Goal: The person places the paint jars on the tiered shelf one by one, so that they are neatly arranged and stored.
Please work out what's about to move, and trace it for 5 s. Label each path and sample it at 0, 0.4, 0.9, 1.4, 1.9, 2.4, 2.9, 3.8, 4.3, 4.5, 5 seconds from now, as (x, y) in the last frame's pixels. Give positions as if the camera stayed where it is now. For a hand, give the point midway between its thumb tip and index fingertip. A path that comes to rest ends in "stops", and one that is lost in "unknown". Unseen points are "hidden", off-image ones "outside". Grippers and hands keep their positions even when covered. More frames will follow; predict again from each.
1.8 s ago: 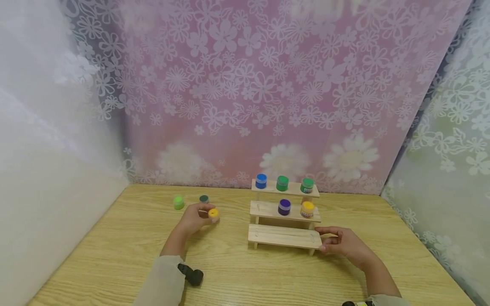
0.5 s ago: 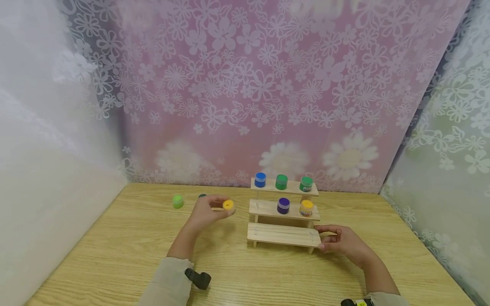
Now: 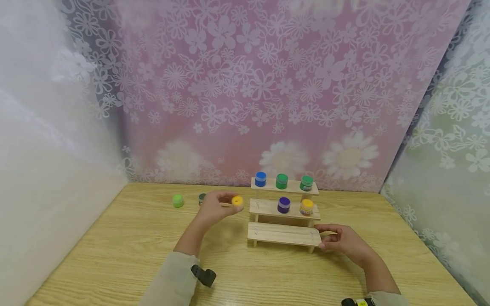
yellow paint jar: (238, 202) (246, 201) (255, 201) (260, 202) stops
left hand: (246, 200) (254, 200) (263, 200) (267, 200) (267, 200) (257, 200) (239, 199) (217, 194) (206, 194) (200, 194) (190, 193)

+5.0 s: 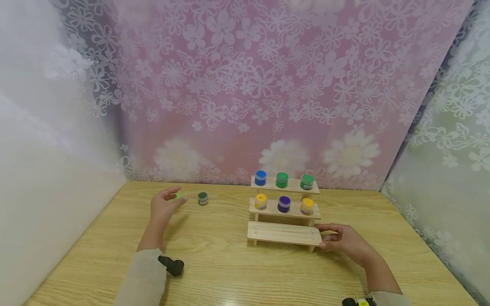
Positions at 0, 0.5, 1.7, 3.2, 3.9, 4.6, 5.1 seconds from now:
lime green paint jar: (178, 197) (178, 197) (180, 200) (209, 205) (225, 209) (246, 214) (261, 216)
left hand: (189, 192) (187, 192) (187, 197) (217, 203) (233, 208) (254, 212) (269, 213)

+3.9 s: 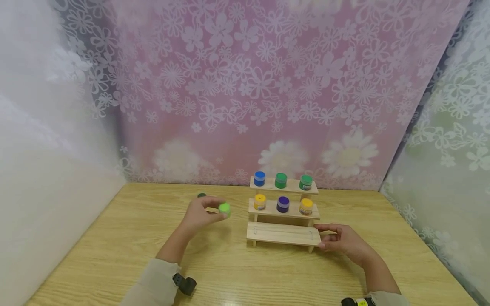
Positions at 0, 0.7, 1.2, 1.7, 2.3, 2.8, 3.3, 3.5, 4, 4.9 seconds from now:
lime green paint jar: (224, 210) (245, 214) (260, 216) (271, 218) (286, 225) (294, 229) stops
left hand: (232, 208) (253, 213) (268, 214) (280, 217) (294, 224) (301, 230) (303, 230) (303, 229) (299, 231) (278, 226)

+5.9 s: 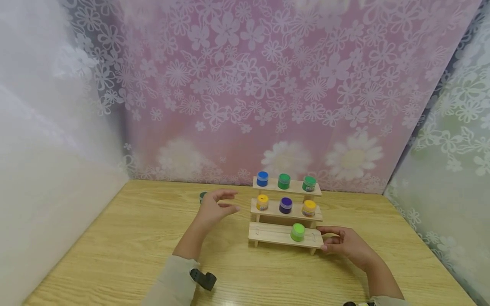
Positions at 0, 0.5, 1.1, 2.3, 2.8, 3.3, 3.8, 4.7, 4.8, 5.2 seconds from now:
dark green paint jar: (203, 197) (203, 197) (203, 197) (206, 198) (205, 199) (204, 201) (209, 206) (220, 207) (222, 208) (229, 209)
left hand: (244, 199) (226, 194) (213, 197) (212, 195) (211, 196) (209, 198) (214, 203) (226, 206) (228, 206) (236, 209)

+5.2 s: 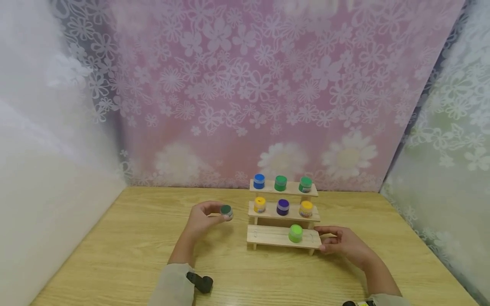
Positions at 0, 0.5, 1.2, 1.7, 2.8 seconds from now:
dark green paint jar: (227, 212) (242, 216) (264, 226) (271, 231) (272, 231)
left hand: (234, 212) (249, 215) (271, 226) (279, 229) (267, 225)

